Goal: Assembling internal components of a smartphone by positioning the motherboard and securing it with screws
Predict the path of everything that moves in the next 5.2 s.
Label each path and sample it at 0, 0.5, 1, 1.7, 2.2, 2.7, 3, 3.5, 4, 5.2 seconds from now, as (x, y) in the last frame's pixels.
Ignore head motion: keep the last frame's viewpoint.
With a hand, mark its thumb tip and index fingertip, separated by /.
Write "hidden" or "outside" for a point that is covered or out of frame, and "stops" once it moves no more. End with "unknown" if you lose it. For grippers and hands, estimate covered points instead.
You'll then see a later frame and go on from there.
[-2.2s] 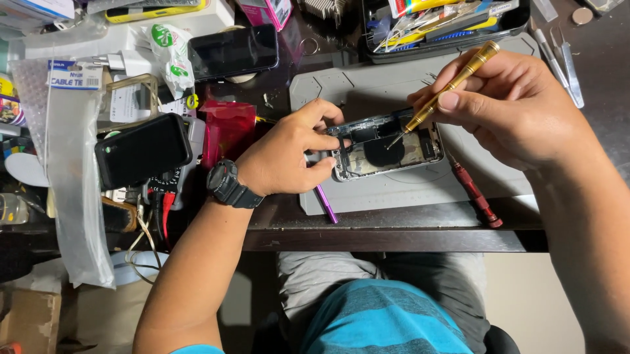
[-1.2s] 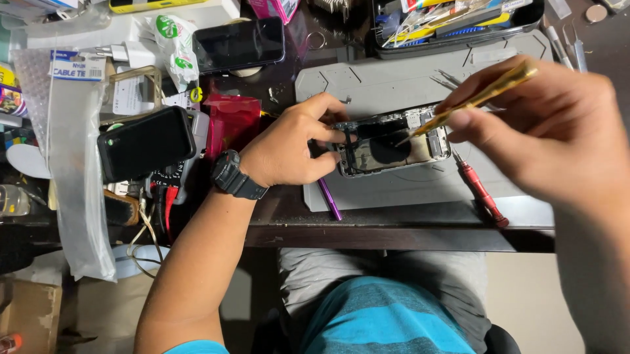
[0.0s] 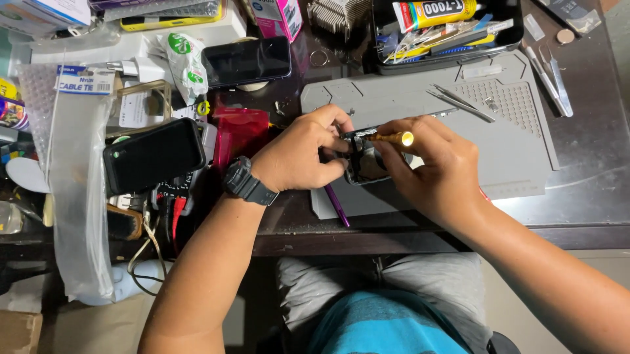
gold precision screwdriver: (391, 139) (387, 142) (384, 144) (384, 144) (383, 144) (382, 146) (383, 145) (384, 144) (380, 141) (363, 149)
opened smartphone with attached screen: (386, 157) (389, 152) (390, 152) (393, 153) (392, 153) (393, 154) (393, 154) (393, 152) (392, 152) (395, 145)
left hand: (346, 162)/(352, 164) (345, 162)/(351, 164) (345, 161)/(348, 164) (340, 164)/(356, 152) (340, 164)/(358, 153) (343, 163)/(358, 151) (343, 163)/(359, 153) (342, 165)/(359, 151) (344, 165)/(359, 152) (342, 167)/(347, 153)
right hand: (381, 139)/(384, 138) (379, 143)/(381, 136) (378, 145)/(378, 136) (376, 146)/(377, 138) (375, 146)/(376, 139) (374, 147)/(375, 138) (373, 147)/(374, 139) (375, 147)/(377, 139) (373, 143)/(377, 140) (368, 147)/(362, 136)

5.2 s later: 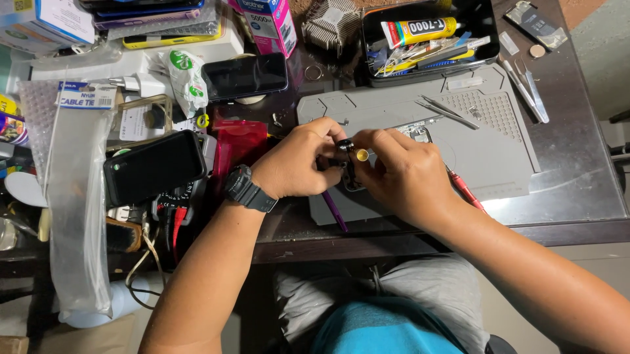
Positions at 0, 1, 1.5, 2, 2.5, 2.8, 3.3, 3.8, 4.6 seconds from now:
gold precision screwdriver: (358, 156) hidden hidden hidden hidden hidden hidden hidden (411, 129)
opened smartphone with attached screen: (388, 152) (373, 162) (372, 163) (368, 164) (366, 165) (366, 164) (367, 164) (366, 164) (383, 157)
left hand: (339, 174)/(342, 161) (337, 168)/(340, 169) (337, 170)/(338, 172) (336, 171)/(347, 172) (335, 171)/(338, 177) (335, 171)/(342, 176) (336, 172)/(336, 179) (334, 171)/(343, 176) (336, 170)/(348, 170)
right hand: (362, 154)/(357, 144) (368, 134)/(353, 109) (357, 132)/(344, 104) (361, 132)/(340, 105) (352, 132)/(339, 107) (350, 131)/(339, 108) (353, 130)/(338, 106) (355, 127)/(336, 99) (399, 131)/(395, 120)

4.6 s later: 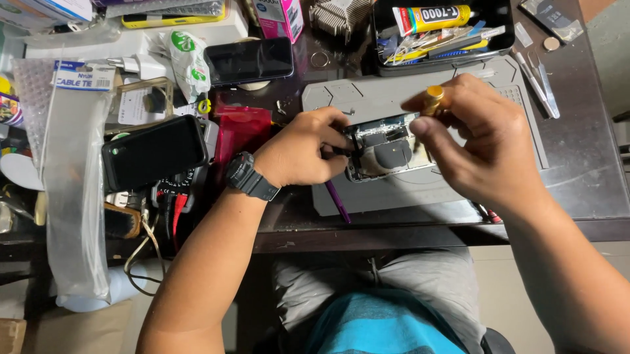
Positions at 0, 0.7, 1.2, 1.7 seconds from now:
gold precision screwdriver: (426, 116) (385, 184) (381, 180) (459, 157)
right hand: (414, 118)/(410, 107) (392, 182)/(368, 150) (384, 180)/(366, 147) (458, 167)/(446, 149)

